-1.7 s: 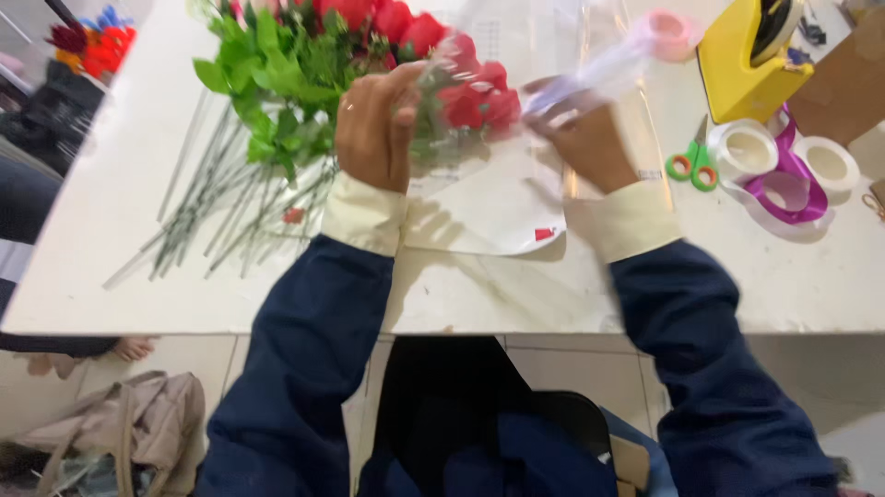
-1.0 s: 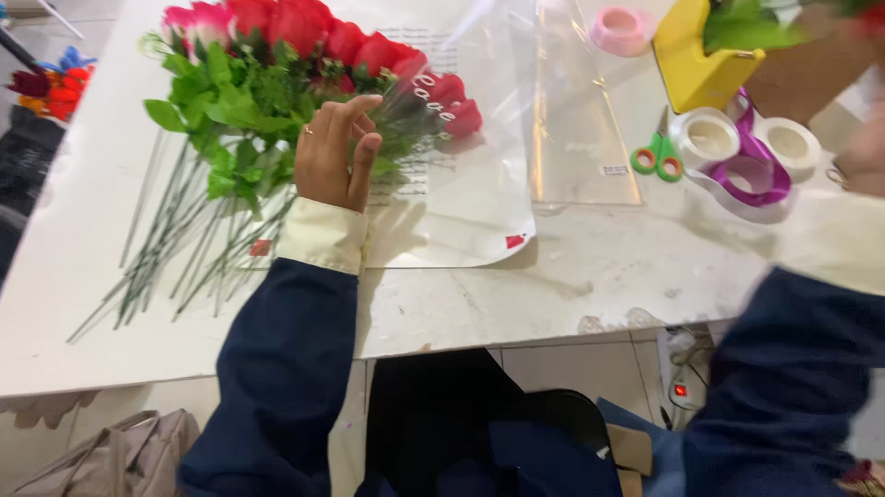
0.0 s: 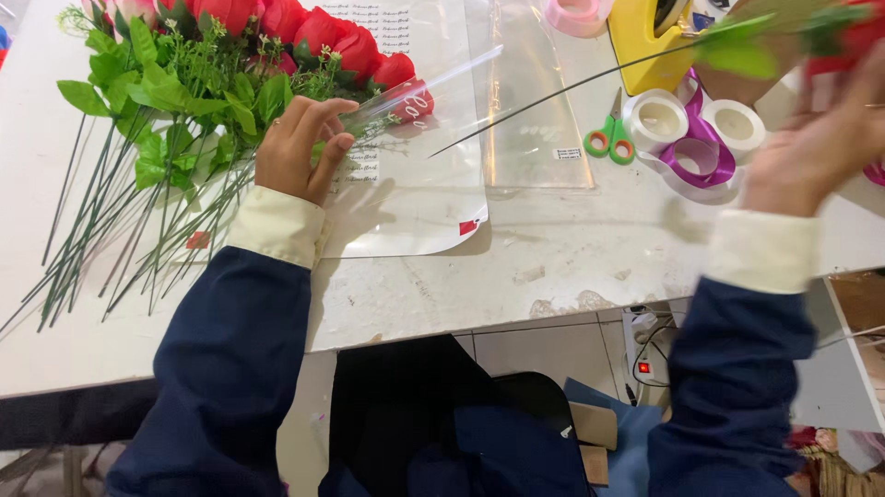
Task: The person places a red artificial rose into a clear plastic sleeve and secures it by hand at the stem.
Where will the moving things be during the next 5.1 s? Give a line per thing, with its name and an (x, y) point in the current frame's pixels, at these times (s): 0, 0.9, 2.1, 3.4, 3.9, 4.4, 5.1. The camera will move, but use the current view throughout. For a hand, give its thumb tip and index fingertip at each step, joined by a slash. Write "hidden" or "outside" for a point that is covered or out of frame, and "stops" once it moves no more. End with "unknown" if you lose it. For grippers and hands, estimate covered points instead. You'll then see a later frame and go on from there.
red artificial rose with stem: (719, 41) (521, 95) (512, 114) (512, 94) (520, 95) (521, 131) (488, 138)
clear plastic sleeve printed 'Love': (376, 119) (316, 157) (370, 149) (431, 142) (456, 130) (466, 156) (443, 152)
left hand: (348, 138)/(352, 111) (367, 147)/(356, 127) (358, 135)/(349, 123) (351, 156)/(339, 100) (364, 183)/(354, 138) (370, 188)/(362, 165) (347, 178)/(328, 161)
right hand: (861, 56)/(868, 47) (637, 105)/(640, 111) (618, 107)/(628, 120) (640, 92)/(636, 90) (647, 93)/(644, 72) (616, 102)/(623, 76) (575, 134)/(578, 116)

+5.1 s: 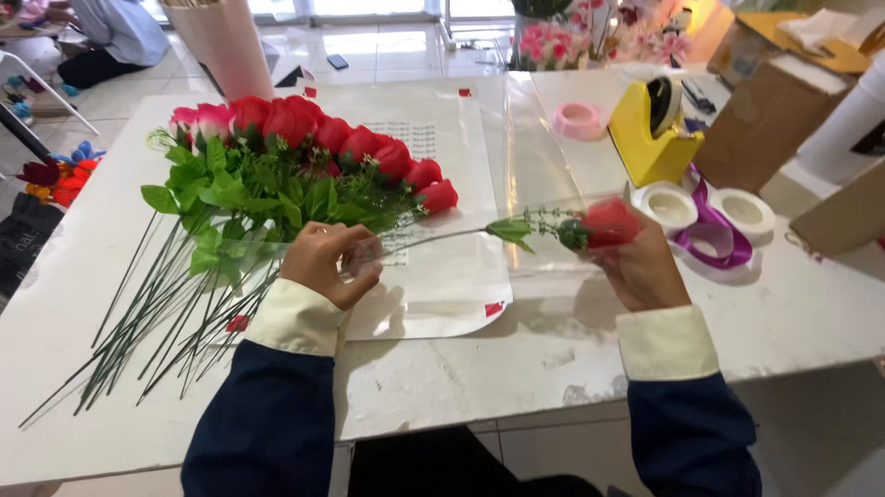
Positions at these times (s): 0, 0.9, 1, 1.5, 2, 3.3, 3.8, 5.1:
red artificial rose with stem: (512, 229) (411, 118) (433, 130) (472, 101) (557, 74) (663, 81) (697, 101) (589, 234)
clear plastic sleeve printed 'Love': (470, 242) (386, 156) (403, 167) (441, 137) (535, 107) (663, 88) (684, 115) (610, 252)
left hand: (381, 266)/(365, 252) (345, 225)/(333, 231) (356, 232)/(346, 236) (407, 232)/(400, 232) (484, 247)/(453, 190) (449, 239)/(433, 202) (446, 237)/(426, 203) (444, 229)/(430, 200)
right hand: (593, 224)/(593, 208) (524, 205)/(507, 195) (564, 173)/(556, 129) (493, 209)/(489, 168) (488, 184)/(474, 178) (501, 167)/(509, 166) (508, 176)/(514, 175) (511, 167)/(519, 147)

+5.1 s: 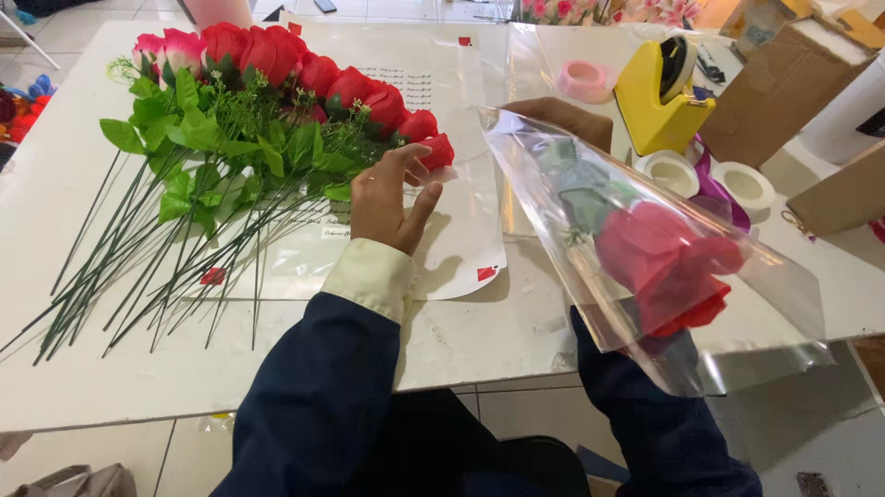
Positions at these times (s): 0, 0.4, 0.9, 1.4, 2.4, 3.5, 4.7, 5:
red artificial rose with stem: (595, 200) (494, 216) (507, 155) (426, 129) (402, 174) (400, 182) (413, 320) (417, 308)
clear plastic sleeve printed 'Love': (615, 221) (489, 223) (488, 170) (436, 132) (428, 178) (427, 190) (455, 325) (460, 318)
left hand: (440, 186)/(426, 153) (446, 198)/(435, 156) (467, 231)/(432, 118) (308, 140)/(324, 127) (283, 132)/(309, 138) (275, 131)/(307, 134) (307, 307)/(284, 248) (306, 304)/(284, 238)
right hand: (518, 122)/(529, 99) (509, 116)/(512, 104) (567, 119)/(566, 107) (543, 154)/(549, 140) (535, 190)/(535, 168) (528, 189)/(524, 179) (528, 342)/(518, 312) (532, 329)/(523, 304)

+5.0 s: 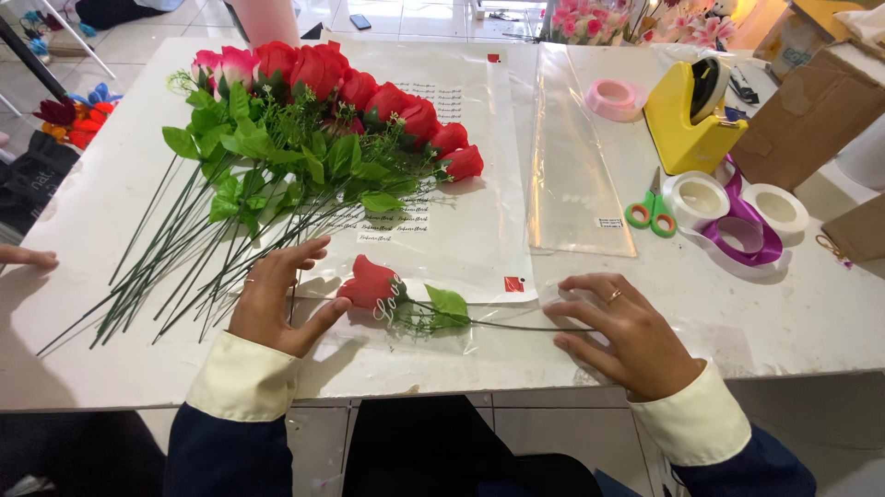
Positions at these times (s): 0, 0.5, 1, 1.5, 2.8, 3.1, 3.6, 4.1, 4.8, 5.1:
red artificial rose with stem: (445, 312) (471, 329) (465, 327) (450, 324) (442, 316) (440, 316) (437, 304) (433, 306) (428, 307) (425, 307)
clear plastic sleeve printed 'Love': (487, 323) (507, 338) (503, 332) (493, 330) (477, 322) (476, 321) (472, 316) (476, 322) stops
left hand: (341, 302)/(324, 239) (342, 297)/(361, 248) (312, 301)/(297, 219) (307, 324)/(301, 278) (299, 313)/(294, 273) (299, 313)/(293, 275) (300, 328)/(255, 286) (515, 328)/(509, 324) stops
right hand: (559, 337)/(550, 312) (591, 359)/(578, 328) (578, 346)/(573, 323) (566, 328)/(566, 330) (560, 318)/(567, 317) (553, 322)/(563, 320) (557, 329)/(561, 322) (550, 337)/(557, 329) (548, 342)/(560, 334) (543, 340)/(553, 339)

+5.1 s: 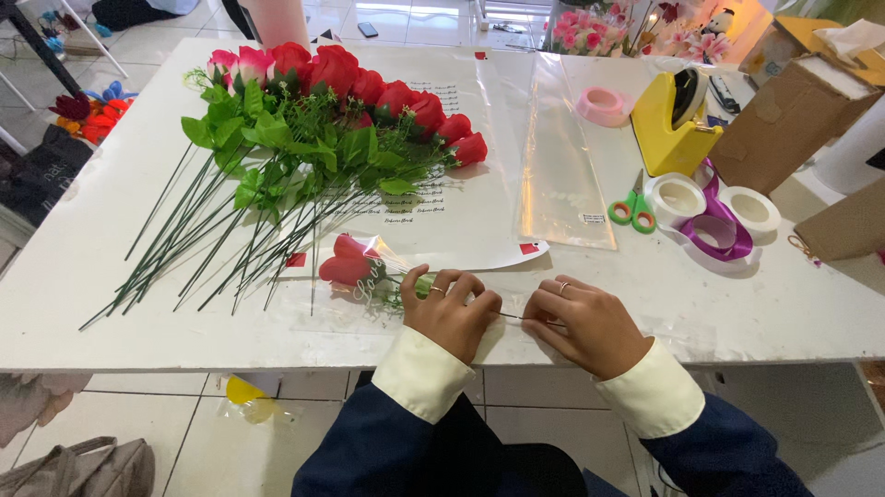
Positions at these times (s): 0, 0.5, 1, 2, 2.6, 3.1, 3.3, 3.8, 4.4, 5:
red artificial rose with stem: (418, 290) (422, 288) (419, 287) (422, 289) (443, 323) (445, 337) (444, 349) (441, 326) (415, 303) (413, 294)
clear plastic sleeve printed 'Love': (465, 306) (469, 305) (472, 305) (477, 306) (474, 328) (475, 339) (470, 347) (469, 332) (455, 313) (455, 311)
left hand: (497, 308)/(489, 307) (502, 300)/(491, 306) (488, 302)/(490, 309) (488, 317)/(479, 286) (277, 250)/(308, 224) (306, 277)/(314, 278) (303, 292)/(308, 294) (253, 274)/(294, 273) (328, 311)/(314, 290) (334, 302)/(257, 260)
right hand: (525, 323)/(535, 322) (548, 323)/(551, 320) (542, 327)/(546, 322) (552, 329)/(560, 335) (573, 343)/(580, 346) (584, 353)/(594, 355) (589, 363)/(598, 363) (587, 357)/(595, 354) (550, 339)/(555, 337) (543, 323)/(549, 323)

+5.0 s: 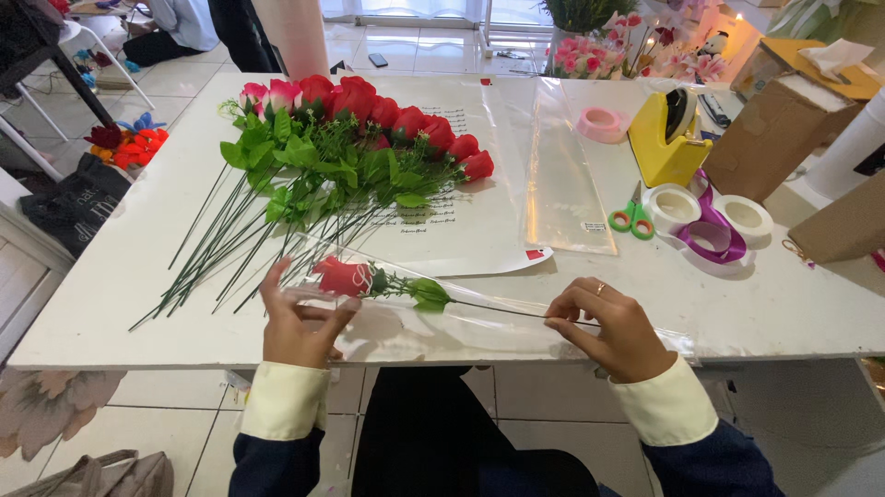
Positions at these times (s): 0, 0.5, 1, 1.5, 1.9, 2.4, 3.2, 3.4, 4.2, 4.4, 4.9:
left hand: (358, 301)/(289, 265) (508, 320)/(507, 305) (512, 312)/(517, 316) (514, 313)/(513, 314) (515, 322)/(510, 319) (512, 324)/(512, 320) (512, 320)/(508, 318) (512, 317)/(509, 310) (513, 310)/(509, 309) stops
right hand: (549, 319)/(554, 319) (535, 325)/(541, 323) (539, 324)/(543, 322) (539, 324)/(538, 318) (539, 328)/(537, 322) (539, 330)/(538, 321) (540, 328)/(543, 325) (539, 325)/(539, 321) stops

